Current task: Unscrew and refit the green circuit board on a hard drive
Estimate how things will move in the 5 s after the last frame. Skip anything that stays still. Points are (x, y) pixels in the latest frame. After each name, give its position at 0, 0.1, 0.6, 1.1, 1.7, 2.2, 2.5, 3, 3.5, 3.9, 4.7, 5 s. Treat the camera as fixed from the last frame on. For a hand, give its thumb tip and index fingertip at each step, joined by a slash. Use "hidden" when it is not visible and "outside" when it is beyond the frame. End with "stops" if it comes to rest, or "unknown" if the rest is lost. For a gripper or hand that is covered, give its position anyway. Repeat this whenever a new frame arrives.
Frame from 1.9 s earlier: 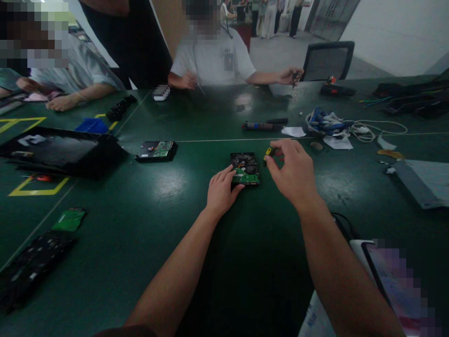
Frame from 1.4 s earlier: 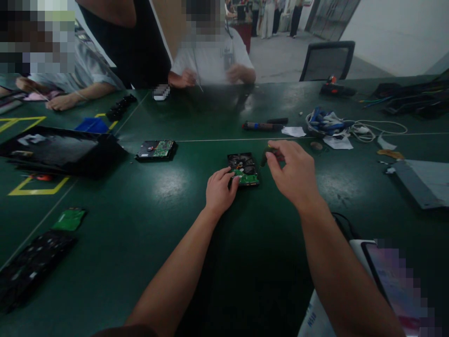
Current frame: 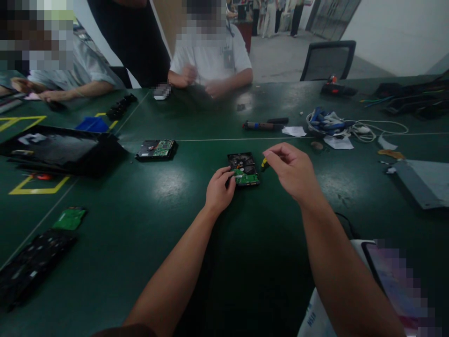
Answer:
left hand: (234, 177)/(237, 171) (234, 177)/(237, 171) (234, 177)/(237, 171) (233, 177)/(237, 172) (229, 176)/(235, 172) (227, 176)/(234, 173) (226, 177)/(234, 174) (227, 177)/(235, 174) (227, 177)/(235, 174) (227, 176)/(235, 174) (244, 185)/(242, 174) (244, 186)/(241, 174)

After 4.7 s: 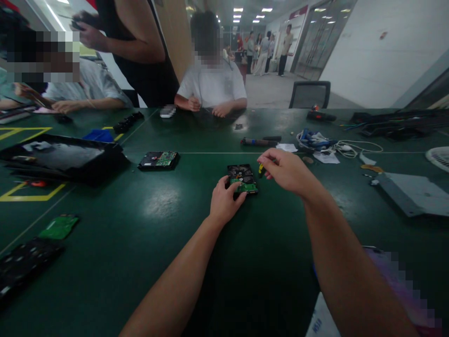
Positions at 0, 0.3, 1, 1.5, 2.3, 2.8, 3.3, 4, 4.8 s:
yellow and black screwdriver: (261, 168) (263, 166) (264, 169) (271, 179) (276, 195) (273, 194) (268, 182) (277, 191) (273, 192)
hard drive with green board attached: (242, 179) (242, 180) (243, 182) (241, 194) (242, 203) stops
left hand: (244, 193)/(242, 182) (244, 194)/(240, 183) (242, 197)/(240, 186) (241, 211)/(239, 198) (239, 221)/(238, 205) (242, 220)/(239, 206) (242, 220)/(239, 206) (242, 220)/(238, 206) (238, 215)/(238, 206)
right hand: (260, 157)/(260, 163) (262, 154)/(261, 160) (266, 158)/(266, 158) (265, 180)/(268, 170) (267, 200)/(284, 183) (266, 200)/(278, 182) (263, 188)/(266, 172) (271, 198)/(283, 180) (267, 201)/(280, 181)

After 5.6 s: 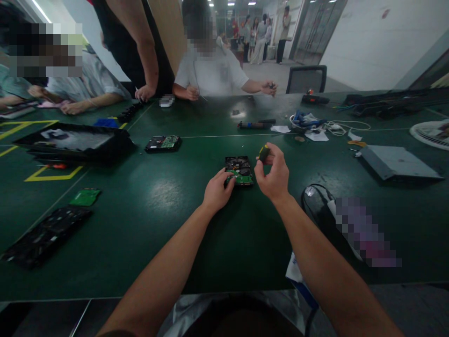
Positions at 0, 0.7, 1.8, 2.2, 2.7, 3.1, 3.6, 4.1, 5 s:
left hand: (234, 179)/(235, 174) (224, 176)/(226, 172) stops

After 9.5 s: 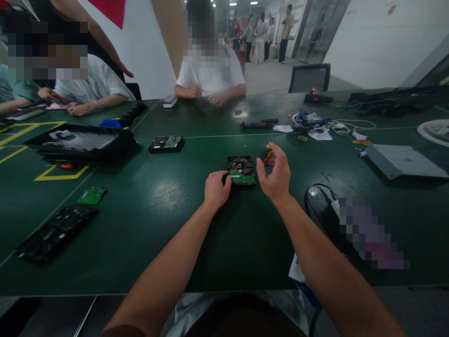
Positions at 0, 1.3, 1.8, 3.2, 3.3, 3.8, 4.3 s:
yellow and black screwdriver: (266, 154) (265, 154) (266, 154) (265, 154) (265, 153) (267, 154) (280, 158)
right hand: (260, 162)/(270, 143) (260, 162)/(270, 142) (260, 162)/(270, 142) (259, 163)/(271, 141) (260, 163)/(270, 141) (258, 162)/(272, 142) (272, 159)/(281, 146)

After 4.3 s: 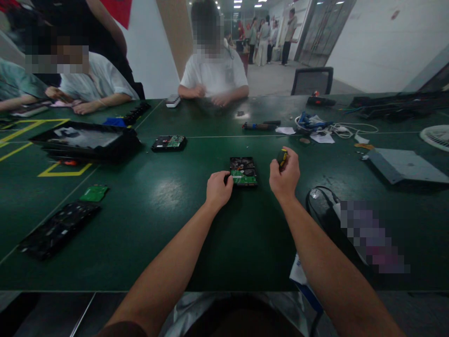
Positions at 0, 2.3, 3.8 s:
yellow and black screwdriver: (283, 159) (268, 186) (281, 187)
hard drive with green board attached: (243, 171) (243, 172) (241, 210)
bare black hard drive: (60, 229) (94, 210) (233, 172)
loose green circuit board: (95, 193) (127, 182) (262, 170)
left hand: (231, 176)/(232, 172) (148, 184)/(131, 187) (272, 178)/(261, 174)
right hand: (275, 160)/(284, 147) (255, 169)/(254, 168) (272, 168)/(272, 168)

